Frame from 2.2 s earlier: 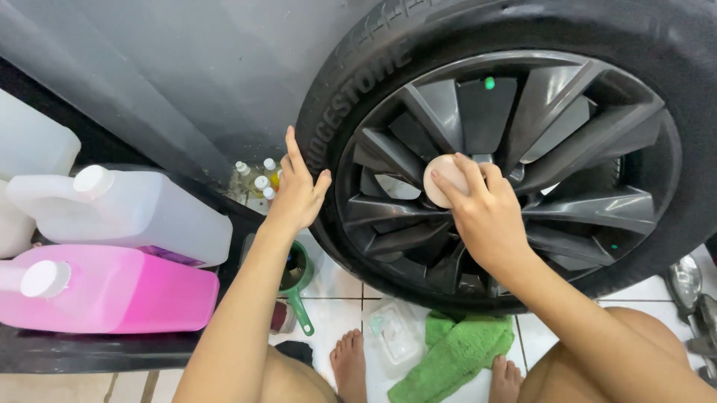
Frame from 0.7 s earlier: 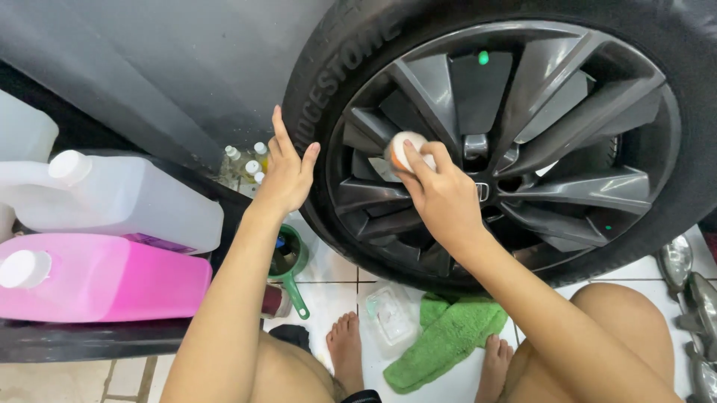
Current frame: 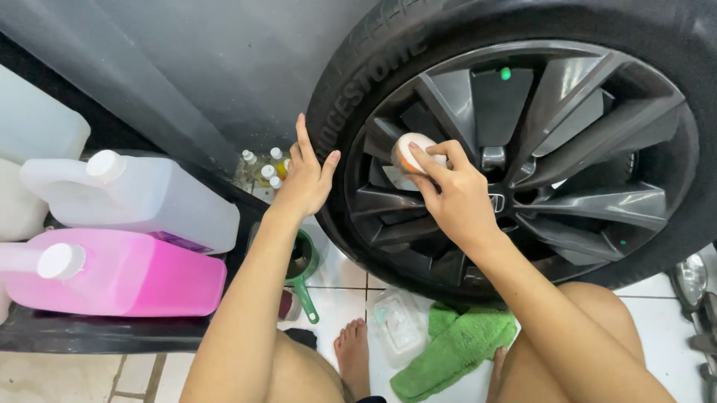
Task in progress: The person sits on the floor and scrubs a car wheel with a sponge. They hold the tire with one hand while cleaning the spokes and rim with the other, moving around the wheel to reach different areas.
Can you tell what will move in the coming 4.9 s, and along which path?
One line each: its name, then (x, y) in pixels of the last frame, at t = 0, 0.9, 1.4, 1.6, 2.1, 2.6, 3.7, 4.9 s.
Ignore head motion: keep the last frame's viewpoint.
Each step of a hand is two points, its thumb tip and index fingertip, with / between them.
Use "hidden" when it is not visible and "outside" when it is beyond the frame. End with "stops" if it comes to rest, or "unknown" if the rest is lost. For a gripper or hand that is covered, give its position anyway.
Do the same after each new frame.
round white and orange sponge pad: (416, 154) (402, 137) (412, 146) (410, 144) (413, 161) (396, 144) (368, 184) (403, 198)
right hand: (410, 174)/(409, 148) (399, 157)/(395, 134) (399, 172)/(399, 164) (394, 167)/(385, 145) (396, 175)/(408, 154) (383, 161)/(385, 139) (358, 197)/(358, 186) (391, 212)/(400, 197)

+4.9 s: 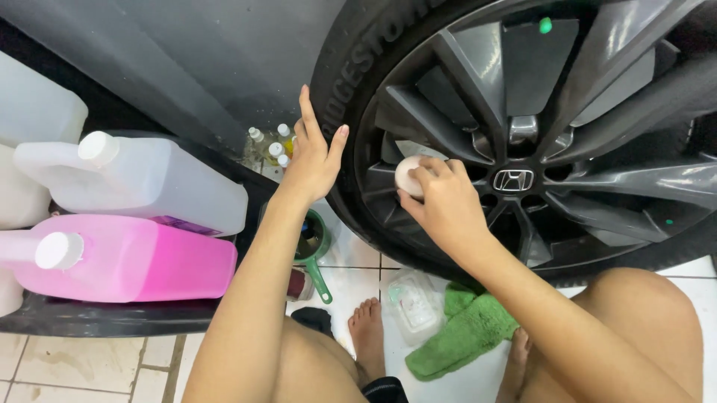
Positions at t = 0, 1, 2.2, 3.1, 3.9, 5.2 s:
round white and orange sponge pad: (416, 177) (437, 189) (488, 197) (510, 185) (501, 192) (499, 197)
right hand: (402, 193)/(412, 176) (424, 205)/(427, 188) (481, 211)/(483, 201) (501, 198)/(503, 189) (499, 200)/(495, 195) (494, 211)/(503, 205)

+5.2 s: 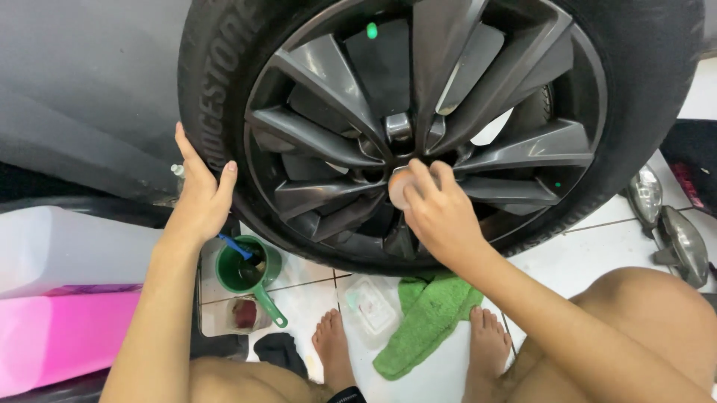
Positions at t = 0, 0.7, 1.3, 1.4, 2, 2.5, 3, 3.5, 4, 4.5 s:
left hand: (230, 162)/(177, 124) (246, 168)/(176, 125) (238, 159)/(177, 127) stops
right hand: (407, 202)/(412, 195) (407, 217)/(413, 208) (404, 205)/(413, 197) (403, 206)/(413, 198) (403, 206)/(410, 200) (409, 192)/(417, 192) (409, 191)/(414, 190) (406, 202)/(406, 201) (401, 199)/(406, 186) (414, 207)/(407, 191)

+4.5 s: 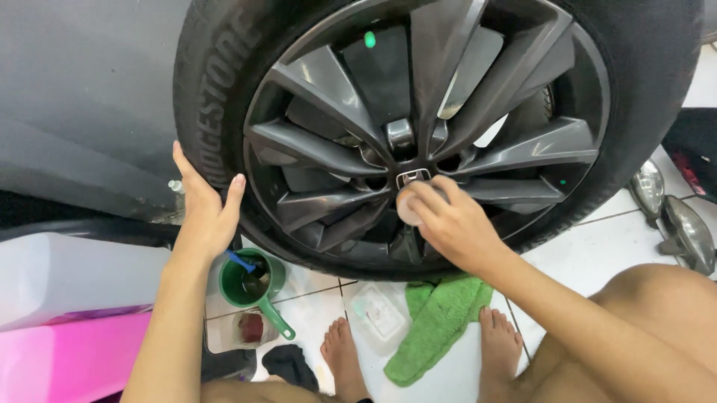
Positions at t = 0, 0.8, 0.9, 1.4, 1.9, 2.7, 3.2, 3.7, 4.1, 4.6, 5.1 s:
round white and orange sponge pad: (416, 204) (416, 184) (411, 197) (430, 178) (459, 161) (485, 138) (547, 87) (568, 106) (574, 112) (576, 107) (573, 135)
left hand: (237, 176)/(175, 146) (245, 177)/(174, 139) (255, 175)/(172, 135) (259, 183)/(175, 134) (256, 188)/(185, 139) stops
right hand: (418, 214)/(410, 199) (410, 201)/(415, 187) (405, 215)/(408, 201) (427, 192)/(429, 180) (452, 178)/(464, 164) (463, 156)/(484, 140) (512, 103)/(544, 81) (537, 121)/(561, 106) (545, 127)/(566, 110) (551, 122)/(572, 103) (542, 150)/(568, 129)

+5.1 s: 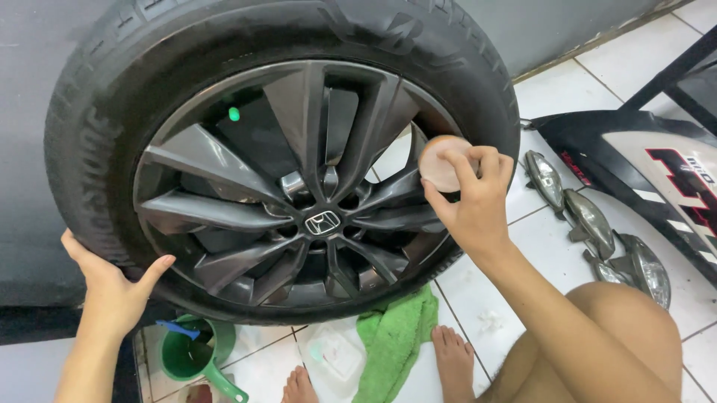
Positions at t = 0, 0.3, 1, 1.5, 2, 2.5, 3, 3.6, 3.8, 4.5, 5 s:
round white and orange sponge pad: (447, 162) (450, 171) (405, 184) (404, 180) (367, 223) (381, 206) (372, 214) (374, 234) (380, 236) (394, 229) (396, 235)
right hand: (427, 178)/(441, 158) (433, 186)/(445, 166) (389, 204)/(396, 182) (393, 194)/(399, 178) (358, 240)/(362, 221) (369, 218)/(373, 201) (366, 230)/(363, 211) (366, 248)/(367, 230) (371, 249)/(375, 230) (377, 242)/(392, 225) (383, 254)/(393, 233)

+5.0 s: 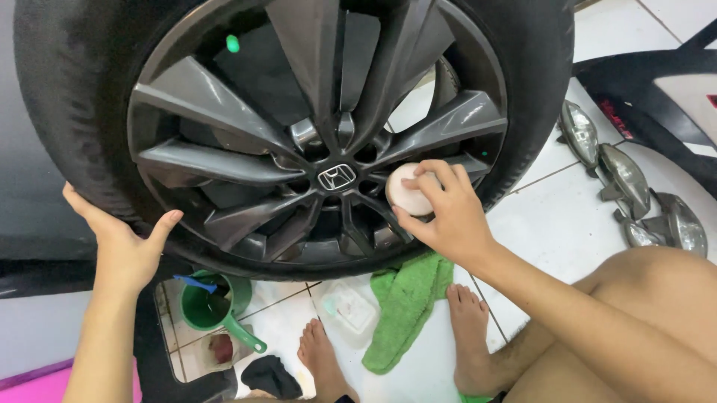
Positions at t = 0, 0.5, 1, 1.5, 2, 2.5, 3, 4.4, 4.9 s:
round white and orange sponge pad: (411, 189) (456, 177) (476, 162) (460, 168) (474, 185) (429, 207) (435, 207) stops
right hand: (397, 209)/(408, 187) (443, 197)/(451, 180) (468, 178)/(473, 165) (453, 181)/(453, 167) (459, 201)/(474, 181) (413, 215)/(434, 210) (432, 222)/(440, 208) (440, 220)/(430, 198) (429, 223)/(427, 197)

